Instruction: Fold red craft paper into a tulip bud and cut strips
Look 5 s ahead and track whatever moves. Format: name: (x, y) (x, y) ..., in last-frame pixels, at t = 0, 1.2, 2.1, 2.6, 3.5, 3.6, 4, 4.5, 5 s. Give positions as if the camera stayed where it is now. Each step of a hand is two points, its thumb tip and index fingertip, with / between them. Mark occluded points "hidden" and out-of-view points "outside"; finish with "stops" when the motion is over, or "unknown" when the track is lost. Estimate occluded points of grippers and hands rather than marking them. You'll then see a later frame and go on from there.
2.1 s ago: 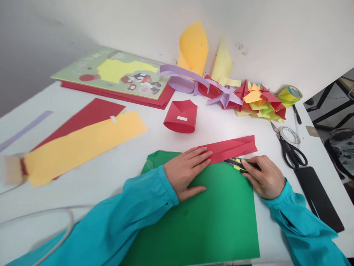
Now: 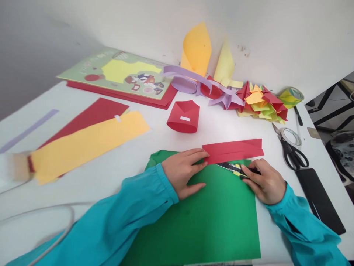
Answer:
yellow and black utility knife: (239, 171) (235, 170) (232, 172) (231, 176) (269, 142) (278, 158) stops
wide red paper strip: (233, 149) (232, 149) (232, 149) (232, 149) (236, 152) (234, 154) (235, 157) (261, 144) (224, 199)
narrow red paper strip: (234, 157) (233, 156) (233, 157) (233, 157) (235, 160) (233, 162) (233, 165) (237, 172) (235, 186)
left hand: (204, 183)/(209, 166) (201, 179)/(209, 161) (201, 181)/(208, 161) (198, 175)/(207, 162) (212, 168)/(212, 168) (211, 168)/(211, 168) (208, 167)/(208, 169) (210, 169)/(210, 163) (207, 190)/(206, 178)
right hand: (246, 177)/(240, 167) (240, 178)/(235, 167) (236, 181)/(231, 168) (241, 183)/(233, 170) (264, 147)/(267, 138) (259, 147)/(260, 139) (262, 141)/(262, 138) (276, 147)/(271, 146) (253, 162)/(252, 160)

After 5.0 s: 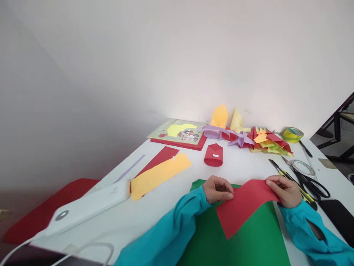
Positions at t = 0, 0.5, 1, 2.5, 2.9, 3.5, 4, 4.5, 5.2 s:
wide red paper strip: (247, 201) (165, 154) (156, 164) stops
red paper tulip bud: (213, 155) (213, 155) (213, 155) (238, 163) (234, 163) (231, 163) stops
left hand: (236, 197)/(233, 194) (152, 157)/(151, 159) (189, 164)/(185, 160) (240, 176)/(237, 173) (232, 170)/(229, 177) (233, 171)/(232, 176) stops
right hand: (265, 182)/(265, 183) (269, 177)/(268, 175) (254, 191)/(253, 184) (251, 178)/(250, 174) (235, 175)/(232, 172) (237, 173)/(232, 170) (237, 174)/(232, 170) stops

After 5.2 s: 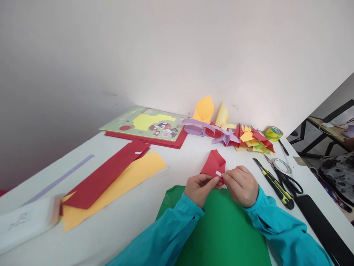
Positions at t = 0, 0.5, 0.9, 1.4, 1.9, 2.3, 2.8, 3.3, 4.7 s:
narrow red paper strip: (268, 202) (268, 202) (268, 202) (268, 202) (268, 202) (235, 184) (242, 176) (229, 175) (226, 189)
red paper tulip bud: (214, 166) (212, 164) (217, 165) (214, 165) (214, 162) (215, 159) (222, 170) stops
right hand: (225, 179)/(221, 177) (224, 180)/(221, 180) (229, 175)/(226, 174) (220, 166)/(216, 168) (205, 166)/(199, 156) (239, 188)/(240, 185) (236, 171)/(239, 169) (226, 174)/(228, 171) (222, 182)/(223, 173)

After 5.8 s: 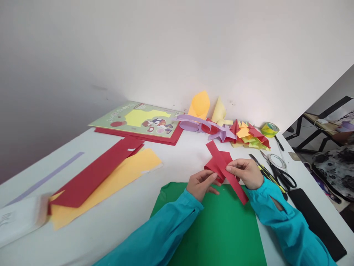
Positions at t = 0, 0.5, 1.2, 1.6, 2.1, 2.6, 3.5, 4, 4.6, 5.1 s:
narrow red paper strip: (227, 172) (226, 171) (221, 174) (220, 173) stops
left hand: (219, 174)/(217, 176) (218, 174)/(217, 178) (219, 175)/(219, 180) stops
right hand: (225, 168)/(227, 169) (224, 168)/(227, 170) (219, 172)/(223, 173) stops

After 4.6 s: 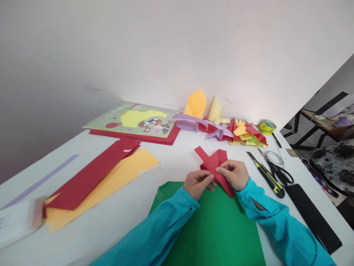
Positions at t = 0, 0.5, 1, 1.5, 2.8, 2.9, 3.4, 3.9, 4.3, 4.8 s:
narrow red paper strip: (215, 171) (214, 171) (214, 171) (214, 171) (187, 159) (192, 160) (206, 166) (208, 164) stops
red paper tulip bud: (215, 163) (215, 163) (215, 163) (215, 164) (192, 140) (194, 141) (209, 148) (211, 148) stops
left hand: (217, 175)/(216, 182) (217, 175)/(216, 181) (216, 175)/(216, 180) (217, 176)/(216, 181) (200, 159)/(198, 160) (203, 161)/(200, 162) (214, 166)/(212, 168) (210, 163)/(208, 166) (212, 167)/(209, 167) (213, 169)/(210, 167)
right hand: (215, 169)/(219, 171) (215, 169)/(218, 171) (215, 169)/(217, 171) (215, 169)/(217, 172) (224, 158)/(221, 155) (221, 162)/(215, 161) (216, 166)/(218, 167) (217, 166)/(216, 167) (216, 168)/(214, 161) (216, 168)/(214, 161)

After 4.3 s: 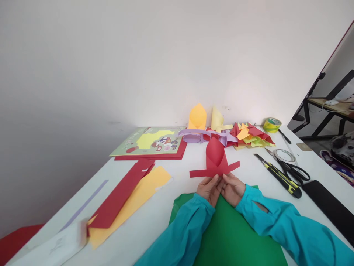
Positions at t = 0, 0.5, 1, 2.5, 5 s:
narrow red paper strip: (215, 172) (216, 172) (216, 174) (212, 152) (180, 114)
red paper tulip bud: (216, 156) (217, 155) (218, 155) (222, 122) (202, 96)
left hand: (219, 174)/(216, 174) (220, 176)/(217, 175) (220, 177)/(217, 176) (217, 137)/(216, 139) (190, 121)/(187, 121)
right hand: (222, 174)/(220, 168) (222, 175)/(220, 168) (220, 176)/(220, 170) (224, 135)/(203, 145) (219, 155)/(204, 139)

